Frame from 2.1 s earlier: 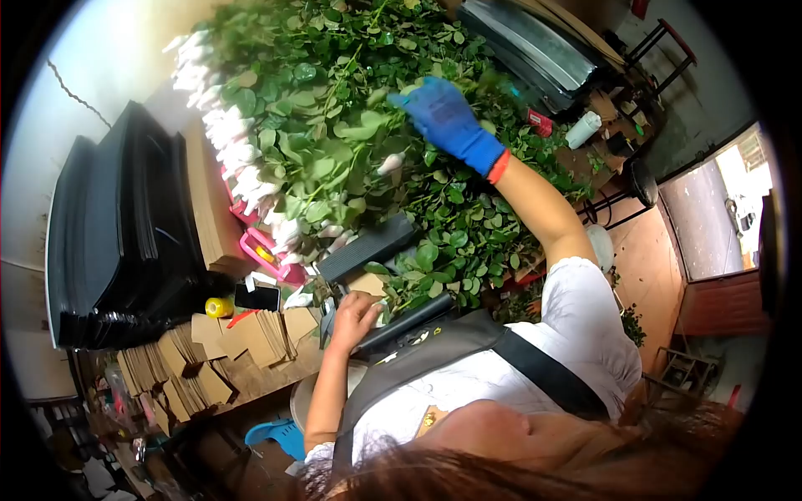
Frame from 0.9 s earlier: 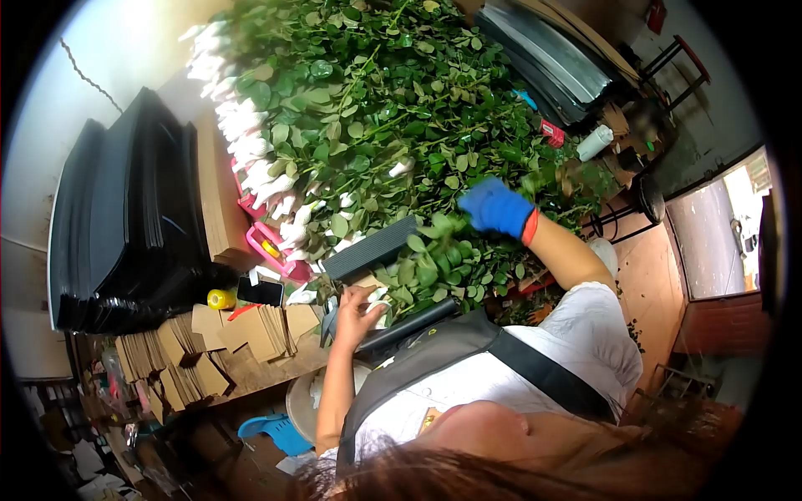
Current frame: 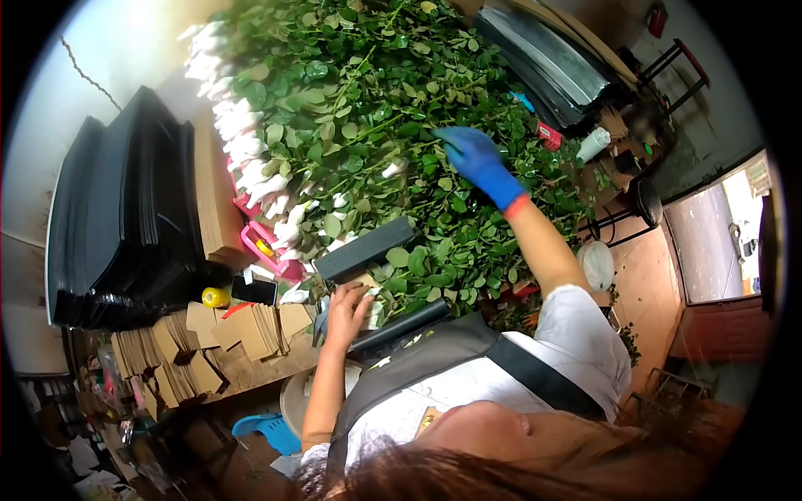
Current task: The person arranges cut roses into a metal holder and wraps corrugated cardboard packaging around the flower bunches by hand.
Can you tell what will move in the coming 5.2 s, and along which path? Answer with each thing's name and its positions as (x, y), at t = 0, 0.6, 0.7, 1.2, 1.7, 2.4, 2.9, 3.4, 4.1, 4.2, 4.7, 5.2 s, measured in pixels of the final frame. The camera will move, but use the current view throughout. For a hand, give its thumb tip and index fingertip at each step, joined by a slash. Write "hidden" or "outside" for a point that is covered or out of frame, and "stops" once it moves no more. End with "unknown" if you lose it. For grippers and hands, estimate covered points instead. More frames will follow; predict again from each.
long-stemmed rose: (407, 144) (439, 220) (451, 237) (451, 250) (426, 260) stops
long-stemmed rose: hidden hidden hidden hidden (347, 108) (427, 253) (420, 254) (420, 249) (420, 249) (421, 246) (415, 253) (415, 253)
white mesh bud sleeve: hidden hidden hidden hidden (246, 170) (353, 276) (352, 276) (322, 305) (342, 308) (347, 304) (348, 313) (345, 322)
left hand: (371, 300)/(366, 290) (370, 298)/(353, 277) (370, 297)/(348, 274) (370, 297)/(361, 275) (369, 298)/(359, 277) (367, 297)/(354, 283) (356, 278)/(350, 281) (326, 298)/(324, 303) (350, 299)/(343, 309) (353, 296)/(349, 304) (358, 308)/(354, 314) (356, 317)/(354, 324)
right hand: (446, 151)/(439, 137) (475, 197)/(467, 192) (485, 219)/(475, 215) (494, 234)/(487, 228) (381, 91)/(373, 79) (486, 226)/(469, 206) (379, 272)/(390, 263) (378, 275)/(388, 265) (384, 289)/(386, 264) (385, 288)/(388, 265) (386, 301)/(382, 263) (382, 316)/(380, 303)

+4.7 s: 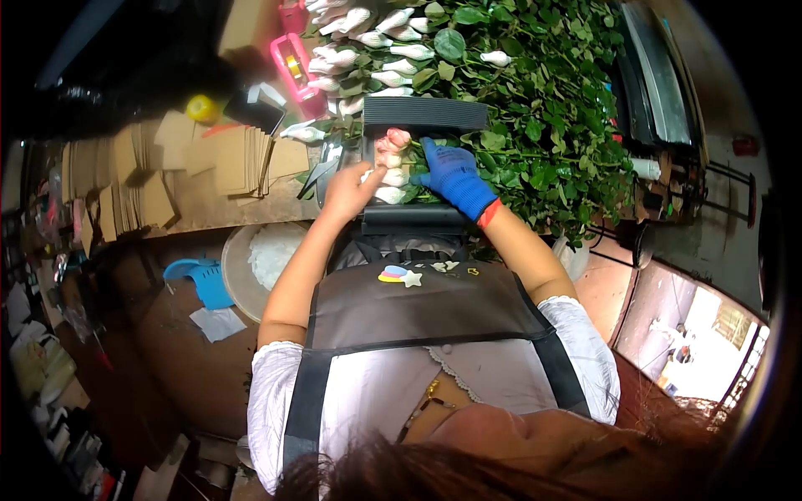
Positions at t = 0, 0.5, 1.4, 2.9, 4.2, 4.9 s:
left hand: (382, 174)/(369, 179) (376, 184)/(365, 190) (394, 200)/(369, 144) (396, 170)/(378, 143) (383, 154)/(360, 133) (385, 153)/(372, 138)
right hand: (412, 181)/(425, 140) (411, 195)/(411, 180) (416, 194)/(412, 188) (409, 156)/(412, 152) (423, 176)/(424, 162) (470, 236)/(462, 254)

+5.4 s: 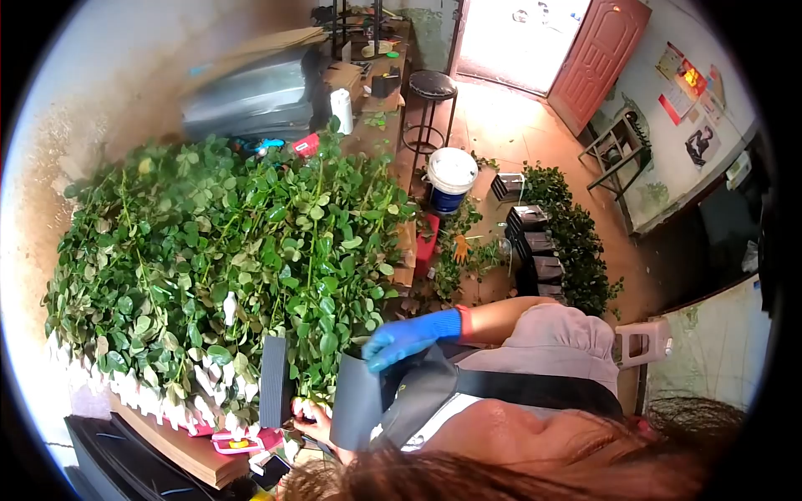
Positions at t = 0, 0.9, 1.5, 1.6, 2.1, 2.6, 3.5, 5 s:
black corrugated wrapping sheet: (357, 398) (327, 390) (313, 378) (307, 385) (321, 375) (317, 365) (320, 371) (320, 371)
small brown cardboard piece: hidden (303, 493) (303, 493) (303, 493) (310, 494) (314, 407) (322, 398) (316, 396)
left hand: (309, 405)/(301, 408) (325, 397)/(294, 387) (321, 396)/(297, 384) (324, 398)/(297, 388) (327, 395)/(298, 385) (333, 395)/(311, 383) (315, 428)/(303, 422) (341, 418)/(323, 404)
right hand: (371, 369)/(376, 370) (332, 392)/(311, 387) (326, 465)/(311, 470) (321, 482)/(302, 494) (308, 495)/(307, 495) (309, 408)/(309, 399) (317, 392)/(325, 378) (303, 293)/(288, 292)

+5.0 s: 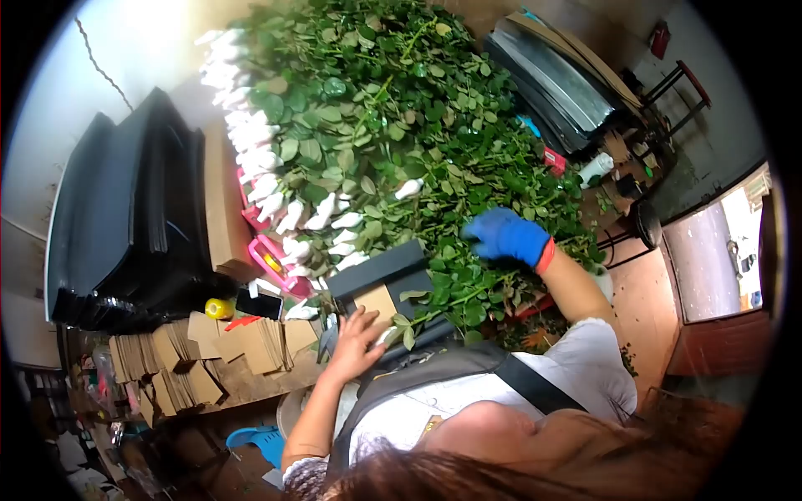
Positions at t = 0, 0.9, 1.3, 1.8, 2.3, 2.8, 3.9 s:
long-stemmed rose: (466, 291) (458, 247) stops
bunch of leafy roses: hidden (315, 39) (304, 35) (310, 33) (354, 123) (345, 106) (367, 140)
right hand: (478, 250)/(466, 237) (414, 157)/(403, 143) (321, 34)/(312, 22) (341, 35)/(329, 28) (370, 134)/(363, 130) (352, 79)/(331, 71) (423, 126)/(421, 111)

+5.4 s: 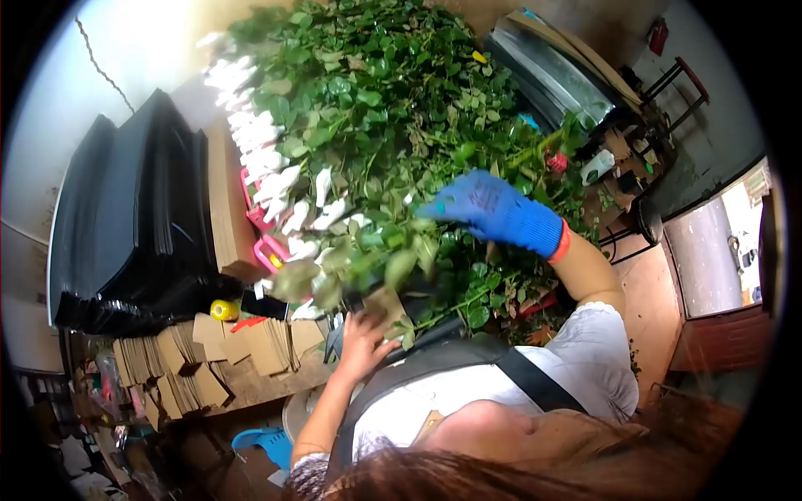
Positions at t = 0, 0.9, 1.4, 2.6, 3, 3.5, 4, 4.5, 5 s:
long-stemmed rose: (420, 223) (449, 302) (464, 300) (453, 310) (453, 310) hidden hidden hidden hidden
long-stemmed rose: hidden hidden hidden (446, 279) (452, 292) stops
long-stemmed rose: hidden hidden hidden hidden hidden (441, 210) (454, 271) stops
left hand: (395, 344)/(389, 327) (386, 344)/(389, 317) (390, 345)/(397, 318) (386, 331)/(373, 306) (387, 329)/(386, 308) (386, 311)/(383, 302) (385, 312)/(363, 289) (386, 312)/(376, 294) (388, 312)/(377, 294)
right hand: (457, 221)/(418, 216) (482, 289)/(472, 276) (480, 285)/(471, 277) (478, 264)/(462, 260) (470, 281)/(461, 275) (485, 218)/(479, 203) (501, 255)/(481, 251) (494, 235)/(485, 225) (426, 195)/(420, 179)

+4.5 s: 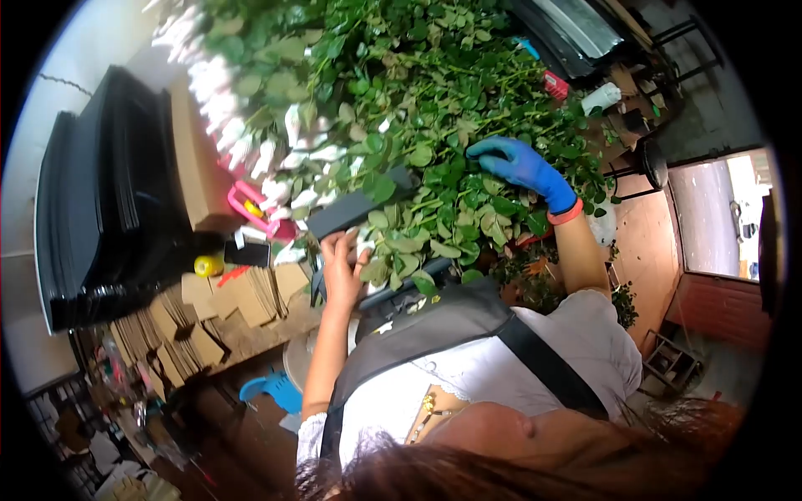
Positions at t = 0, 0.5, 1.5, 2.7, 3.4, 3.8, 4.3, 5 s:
long-stemmed rose: hidden (381, 105) (411, 82) (433, 197) (442, 192) (435, 195) (436, 192) (425, 198)
white mesh bud sleeve: hidden hidden (293, 125) (340, 238) (331, 259) (304, 283) (321, 274) (345, 285)
left hand: (366, 252)/(354, 232) (368, 252)/(355, 233) (367, 253)/(353, 233) (346, 241)/(341, 246) (340, 246)/(343, 255) (316, 277)/(314, 281) (331, 265)/(329, 274) (358, 280)/(351, 283)
right hand: (483, 164)/(473, 152) (406, 120)/(400, 103) (488, 73)/(464, 59) (373, 228)/(381, 216) (377, 230)/(379, 217) (379, 243)/(375, 221) (382, 242)/(380, 216) (384, 258)/(390, 246)

